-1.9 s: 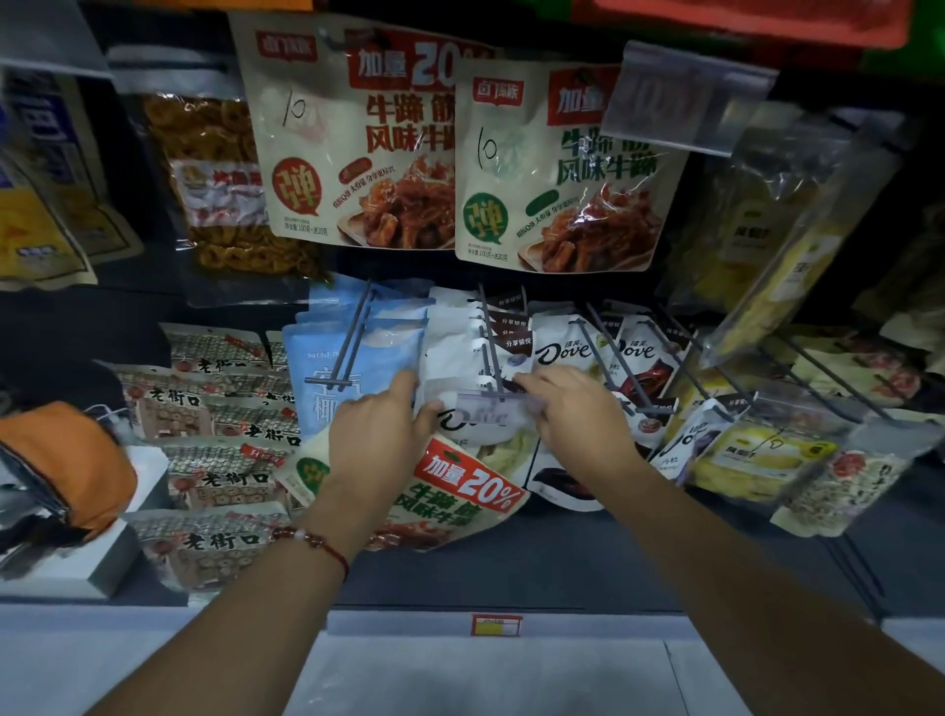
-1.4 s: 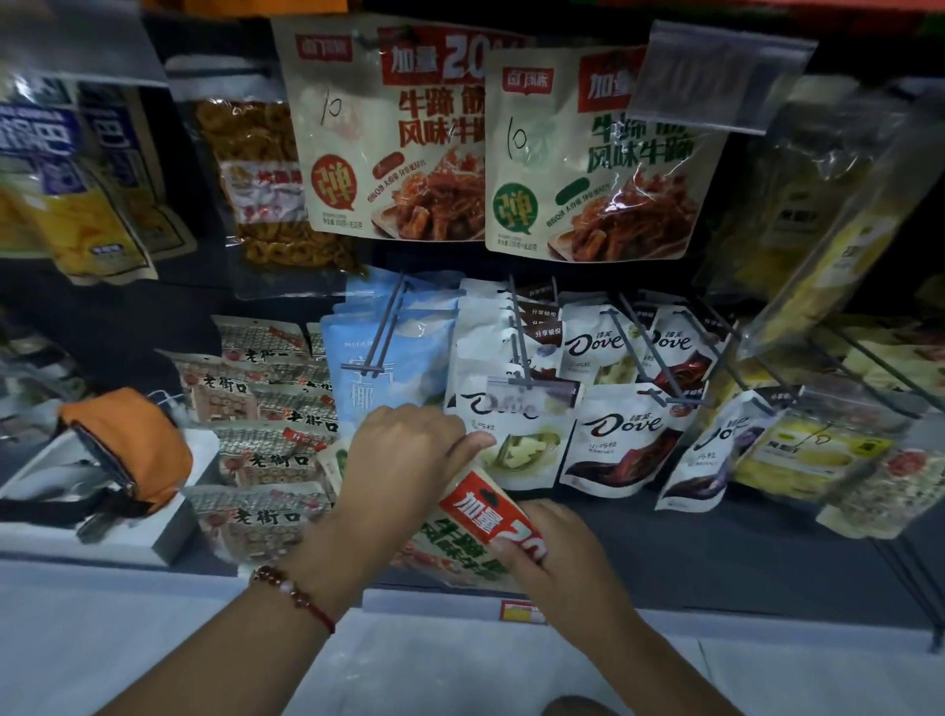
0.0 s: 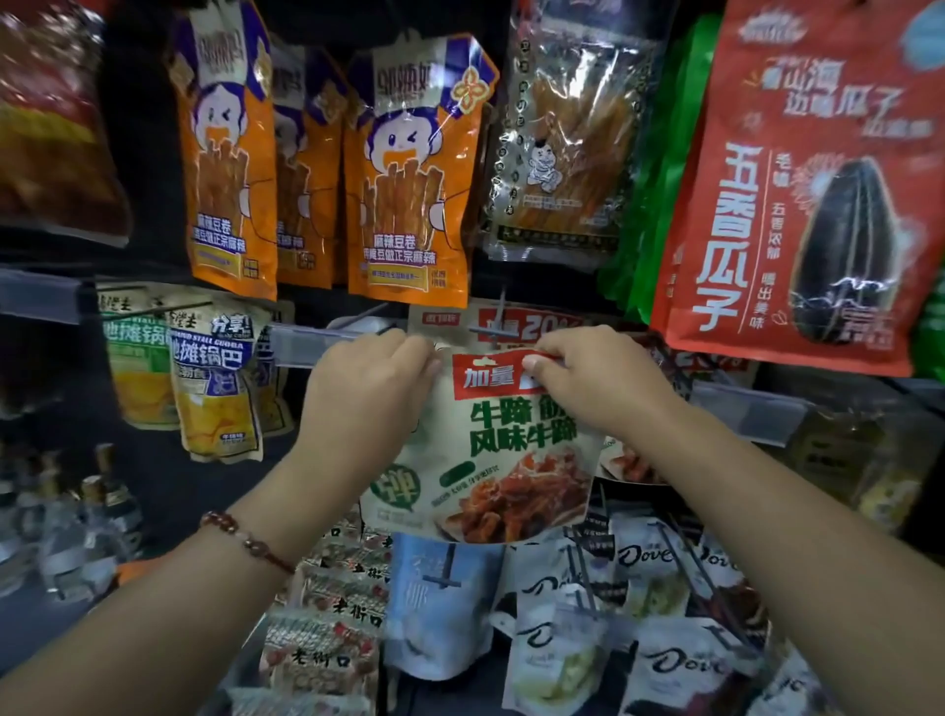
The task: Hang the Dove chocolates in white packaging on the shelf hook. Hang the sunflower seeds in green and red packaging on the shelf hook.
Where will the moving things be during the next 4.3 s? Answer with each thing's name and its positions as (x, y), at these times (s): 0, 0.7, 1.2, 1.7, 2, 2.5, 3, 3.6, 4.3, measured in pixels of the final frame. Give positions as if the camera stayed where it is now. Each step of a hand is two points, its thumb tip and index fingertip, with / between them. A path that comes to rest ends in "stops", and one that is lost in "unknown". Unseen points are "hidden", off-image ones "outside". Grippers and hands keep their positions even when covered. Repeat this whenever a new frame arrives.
cream and green beef tendon snack pouch: (480, 446) (497, 443) (495, 413) (475, 397) stops
left hand: (428, 357)/(410, 370) (495, 406)/(475, 338) (494, 412)/(478, 339) (475, 463)/(459, 396) (475, 348)/(465, 272) unknown
right hand: (523, 353)/(533, 377) (527, 347)/(534, 364) (522, 365)/(529, 323) (536, 435)/(535, 350) (614, 278)/(599, 200) unknown

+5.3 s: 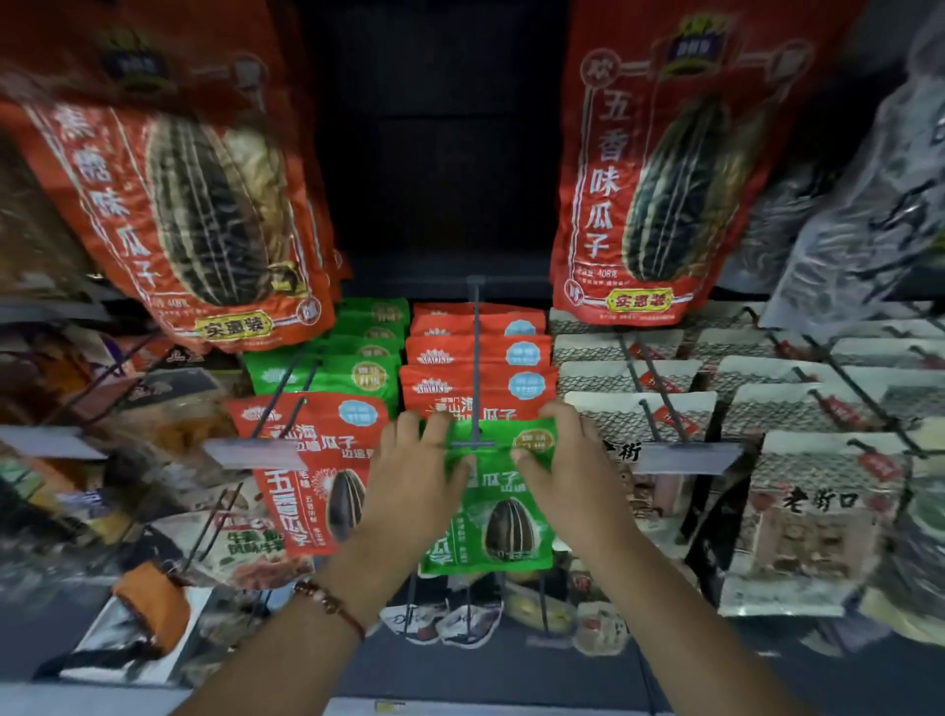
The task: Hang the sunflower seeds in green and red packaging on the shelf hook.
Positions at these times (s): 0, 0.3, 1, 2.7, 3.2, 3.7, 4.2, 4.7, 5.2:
green sunflower seed bag: (495, 497) (489, 509) (502, 579) (319, 582) (288, 605) hidden hidden hidden (307, 479)
red sunflower seed bag: (314, 472) (314, 472) (314, 472) (313, 466) (329, 521) hidden hidden hidden hidden
left hand: (469, 452)/(448, 411) (467, 457)/(453, 429) (438, 527)/(435, 531) (155, 562)/(152, 583) (129, 565)/(128, 586) unknown
right hand: (518, 442)/(538, 406) (522, 439)/(527, 437) (510, 508)/(510, 513) (304, 437)/(313, 433) (288, 475)/(297, 491) unknown

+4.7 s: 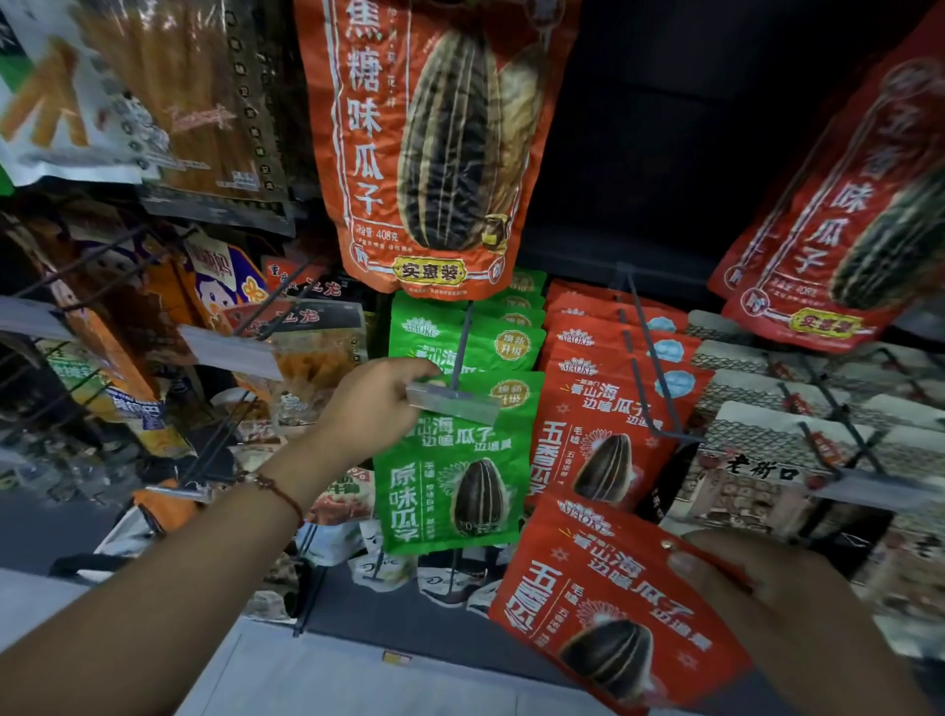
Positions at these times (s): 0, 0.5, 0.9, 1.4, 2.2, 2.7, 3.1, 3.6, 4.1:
red sunflower seed bag: hidden hidden (594, 600) (608, 603) (614, 495) (603, 495) (606, 487) (595, 469) (595, 469)

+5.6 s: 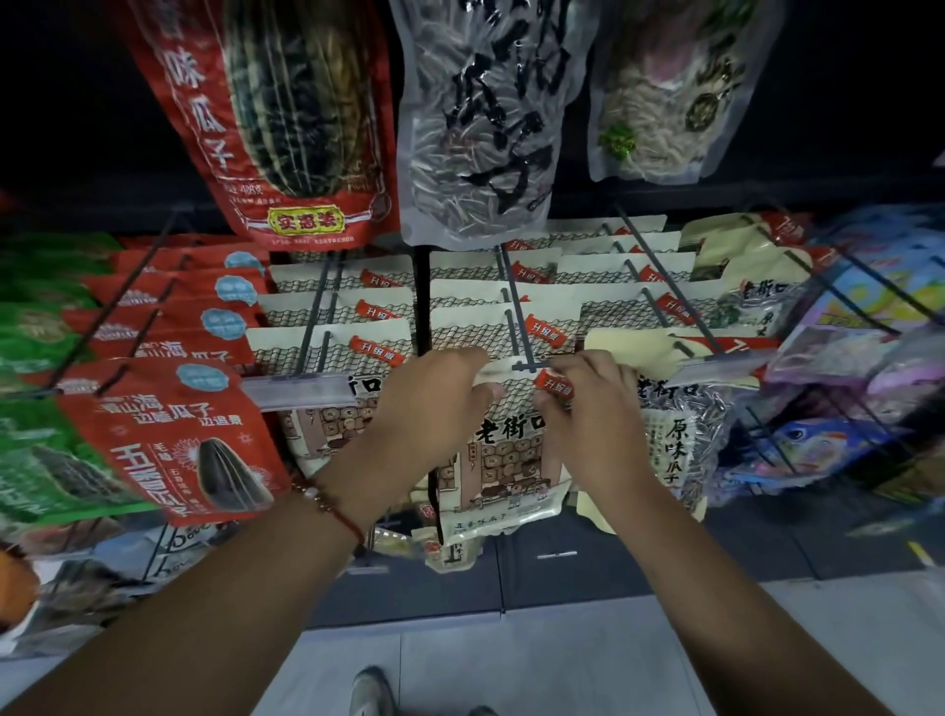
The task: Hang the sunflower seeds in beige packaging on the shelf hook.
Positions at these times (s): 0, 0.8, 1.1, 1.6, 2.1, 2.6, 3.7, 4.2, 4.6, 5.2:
beige sunflower seed bag: (499, 450) (403, 528) (322, 520) (233, 502) (241, 501) (220, 503) (325, 441) (320, 444) (329, 417) (325, 411)
beige sunflower seed bag: (332, 396) (332, 396) (332, 396) (332, 396) (318, 384) (290, 408) (392, 542) (358, 506) (336, 517) (317, 522)
left hand: (501, 375)/(480, 382) (372, 478)/(377, 475) (288, 471)/(290, 482) (193, 443)/(180, 470) (203, 447)/(182, 478) (182, 438)/(169, 468) (277, 380)/(299, 380) (288, 389)/(300, 398) (286, 365)/(296, 373) (285, 475)/(284, 399)
right hand: (538, 387)/(552, 359) (424, 480)/(439, 448) (362, 432)/(365, 414) (377, 376)/(358, 307) (366, 374)/(359, 364) (308, 388)/(298, 402) (470, 498)/(449, 505) (429, 463)/(435, 476) (416, 478)/(406, 481) (387, 479)/(390, 480)

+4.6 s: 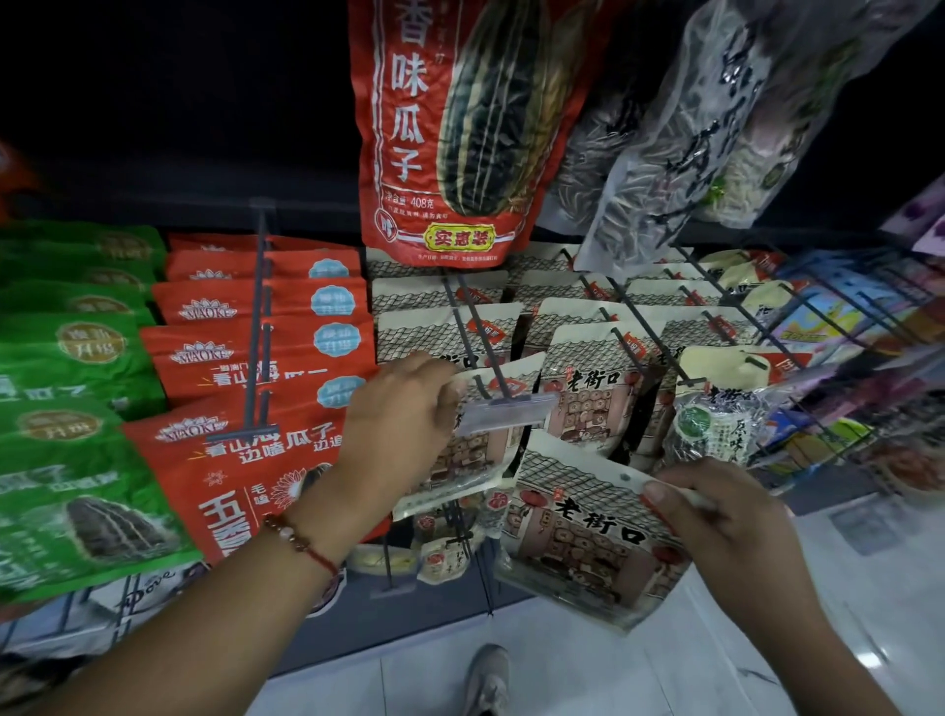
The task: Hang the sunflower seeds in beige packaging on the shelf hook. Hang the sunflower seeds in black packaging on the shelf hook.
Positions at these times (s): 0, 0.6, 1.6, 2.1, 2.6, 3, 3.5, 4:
beige sunflower seed bag: (470, 435) (448, 438) stops
beige sunflower seed bag: (588, 531) (557, 536) (599, 523) (633, 470) (617, 448) (604, 448) (597, 440) (597, 440)
left hand: (444, 385)/(449, 392) (456, 498)/(450, 420) (587, 486)/(584, 482) (661, 412)/(646, 427) (619, 382)/(617, 388) (594, 399)/(596, 371) (609, 452)/(596, 383) (687, 485)/(685, 417)
right hand: (649, 487)/(649, 490) (613, 490)/(604, 491) (664, 463)/(647, 467) (691, 408)/(683, 406) (668, 373)/(674, 382) (663, 371)/(661, 380) (645, 422)/(665, 365) (752, 461)/(762, 410)

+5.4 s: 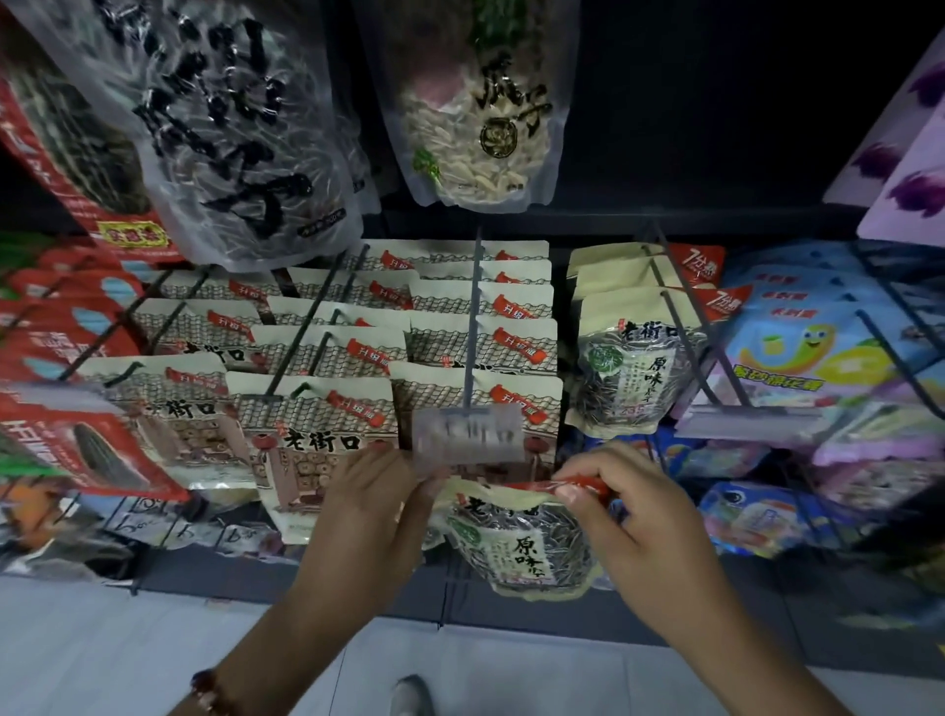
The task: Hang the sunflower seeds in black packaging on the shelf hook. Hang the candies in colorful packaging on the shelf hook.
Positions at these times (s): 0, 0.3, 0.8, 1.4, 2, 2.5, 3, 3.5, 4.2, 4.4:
black sunflower seed bag with cream top: (520, 539) (518, 573) (603, 585) (667, 520) (678, 464) (659, 406) (686, 413) (634, 413) stops
left hand: (433, 480)/(440, 473) (452, 537)/(467, 521) (588, 509)/(595, 517) (671, 437)/(659, 449) (647, 405)/(665, 390) (630, 356)/(645, 349) (657, 433)/(664, 354) (746, 556)/(745, 469) outside outside
right hand: (566, 480)/(553, 486) (566, 529)/(545, 523) (692, 554)/(680, 546) (768, 465)/(764, 475) (763, 391)/(758, 400) (732, 350)/(723, 367) (743, 381)/(750, 346) (857, 540)/(898, 478) outside outside

